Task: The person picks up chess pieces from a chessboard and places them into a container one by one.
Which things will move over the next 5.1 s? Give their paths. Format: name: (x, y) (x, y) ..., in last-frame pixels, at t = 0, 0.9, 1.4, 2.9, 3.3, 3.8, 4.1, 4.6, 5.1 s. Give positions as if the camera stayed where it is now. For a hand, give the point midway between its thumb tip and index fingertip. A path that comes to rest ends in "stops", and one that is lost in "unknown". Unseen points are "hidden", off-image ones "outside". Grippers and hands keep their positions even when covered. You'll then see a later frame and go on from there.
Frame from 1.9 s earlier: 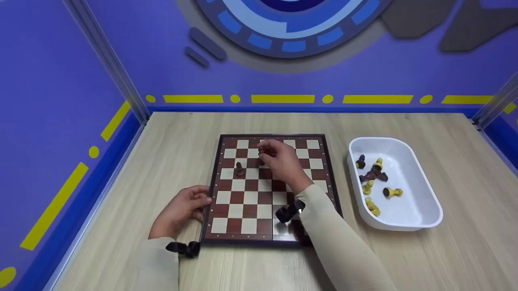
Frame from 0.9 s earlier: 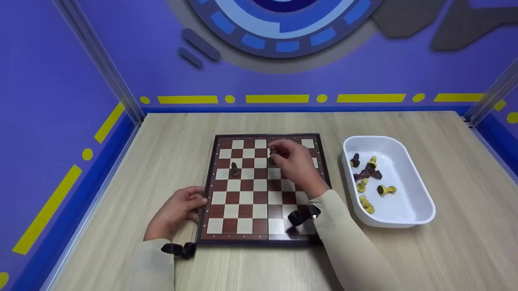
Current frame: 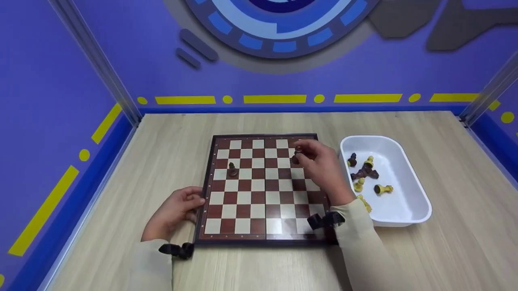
dark brown chess piece: (297, 156) (324, 150) (337, 148) (369, 155) hidden hidden hidden hidden hidden
right hand: (298, 152) (329, 145) (342, 142) (373, 146) (376, 144) (368, 145) (358, 145) (341, 147) (326, 149)

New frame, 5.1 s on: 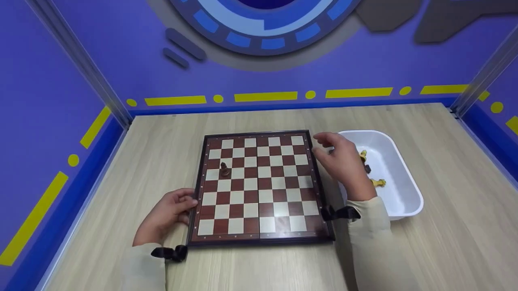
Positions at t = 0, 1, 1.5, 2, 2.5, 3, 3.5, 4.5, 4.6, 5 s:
dark brown chess piece: (225, 170) (225, 170) (225, 170) (225, 170) (225, 170) (224, 168) (225, 169) (235, 167) (236, 167) (249, 164)
right hand: (317, 145) (277, 155) (261, 158) (243, 162) (232, 168) (224, 169) (224, 169) (234, 166) (236, 167) (249, 162)

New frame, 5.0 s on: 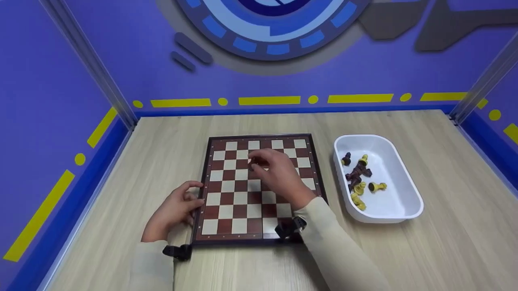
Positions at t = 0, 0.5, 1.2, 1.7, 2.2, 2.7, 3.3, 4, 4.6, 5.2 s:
dark brown chess piece: (253, 165) (267, 164) (281, 169) (297, 164) (310, 160) (328, 156) (346, 153) (363, 154) (373, 158) (380, 184)
right hand: (253, 164) (268, 163) (284, 168) (299, 162) (313, 158) (332, 152) (351, 149) (368, 151) (378, 154) (377, 152)

